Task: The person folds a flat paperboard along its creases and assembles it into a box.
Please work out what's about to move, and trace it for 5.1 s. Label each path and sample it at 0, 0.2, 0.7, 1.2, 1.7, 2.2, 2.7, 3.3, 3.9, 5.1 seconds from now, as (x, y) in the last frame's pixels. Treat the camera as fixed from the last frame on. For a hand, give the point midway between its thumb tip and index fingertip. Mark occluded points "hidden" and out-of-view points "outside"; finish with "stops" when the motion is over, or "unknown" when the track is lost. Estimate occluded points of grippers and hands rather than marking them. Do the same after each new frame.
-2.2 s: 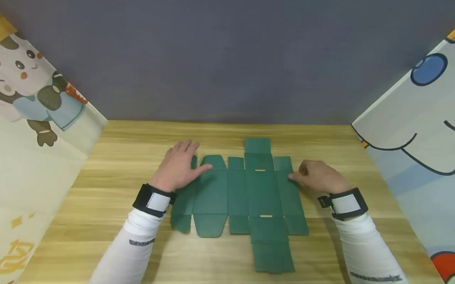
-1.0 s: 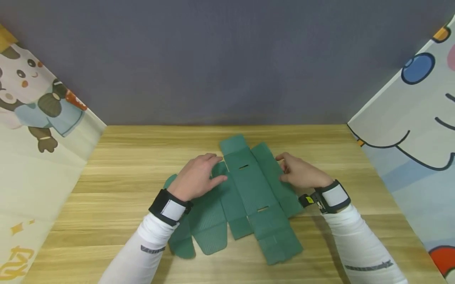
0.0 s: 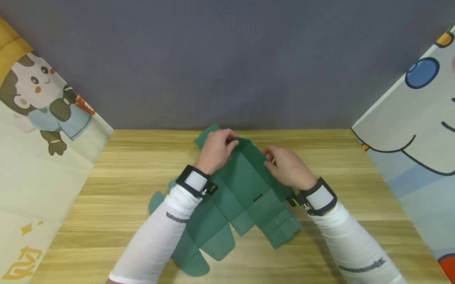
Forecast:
green paperboard box: (229, 199) (231, 198) (234, 204) (232, 198) (230, 190) (233, 187) (237, 188) (239, 180) (234, 184) (231, 185)
left hand: (240, 140) (243, 146) (247, 155) (235, 142) (204, 155) (212, 163) (219, 168) (221, 165) (221, 171) (200, 149)
right hand: (266, 160) (266, 158) (263, 158) (264, 158) (270, 155) (272, 153) (271, 152) (259, 150) (243, 164) (241, 168)

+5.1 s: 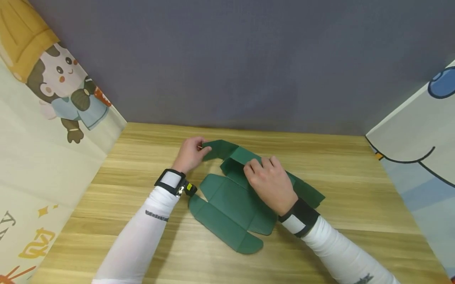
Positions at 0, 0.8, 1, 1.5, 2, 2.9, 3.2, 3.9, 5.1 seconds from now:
green paperboard box: (240, 183) (243, 180) (243, 180) (243, 181) (246, 182) (244, 181) (244, 182) (243, 182) (251, 178)
left hand: (212, 146) (224, 157) (227, 159) (230, 164) (240, 167) (240, 154) (241, 153) (238, 154) (230, 149)
right hand: (252, 167) (257, 160) (257, 160) (255, 162) (256, 162) (255, 163) (255, 164) (253, 164) (272, 150)

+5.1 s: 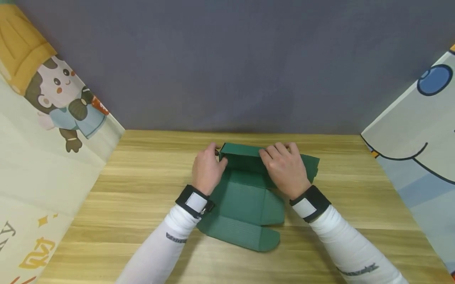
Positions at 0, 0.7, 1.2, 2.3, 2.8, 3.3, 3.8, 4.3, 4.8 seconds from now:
green paperboard box: (247, 180) (252, 181) (251, 179) (252, 166) (254, 169) (252, 168) (253, 168) (253, 172) (251, 175)
left hand: (225, 152) (246, 154) (237, 151) (227, 152) (232, 152) (229, 152) (230, 152) stops
right hand: (267, 152) (261, 150) (262, 147) (270, 140) (262, 147) (259, 152) (260, 141) (251, 126) (247, 141)

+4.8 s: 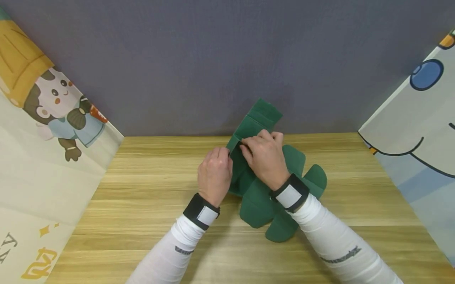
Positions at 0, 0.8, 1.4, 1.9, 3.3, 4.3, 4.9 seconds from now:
left hand: (229, 154) (227, 154) (225, 153) (225, 152) (221, 148) (219, 149) (225, 149)
right hand: (244, 143) (241, 144) (274, 117) (278, 119) (270, 137) (251, 157) (251, 148)

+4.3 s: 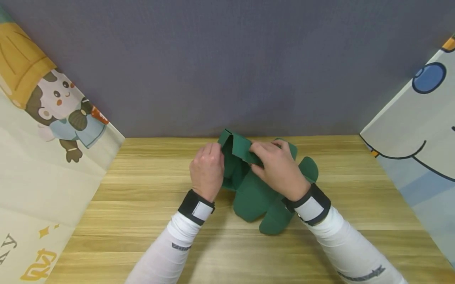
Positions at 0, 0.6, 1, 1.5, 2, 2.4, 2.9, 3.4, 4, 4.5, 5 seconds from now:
green paperboard box: (247, 175) (249, 173) (252, 171) (254, 172) (255, 172) (259, 174) (259, 176) (254, 161) (251, 144) (248, 149) (250, 154)
left hand: (221, 151) (226, 151) (230, 152) (232, 156) (232, 156) (241, 144) (239, 146) (227, 142) (213, 152) (219, 170) (225, 173)
right hand: (252, 159) (252, 150) (254, 144) (259, 145) (260, 145) (258, 143) (254, 145) (252, 142) (262, 167) (266, 171) (275, 173)

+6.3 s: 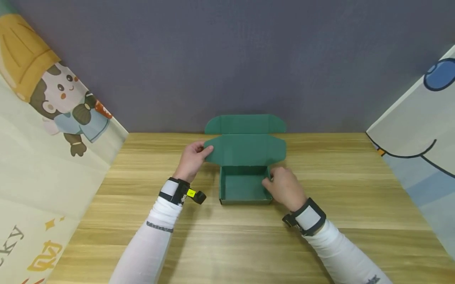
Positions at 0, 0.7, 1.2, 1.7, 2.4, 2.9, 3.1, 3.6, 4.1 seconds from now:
left hand: (215, 147) (214, 149) (214, 149) (214, 149) (214, 149) (217, 147) (219, 147) (223, 149) (225, 152)
right hand: (272, 184) (269, 182) (287, 152) (282, 144) (281, 147) (280, 146) (278, 146) (272, 150) (271, 152)

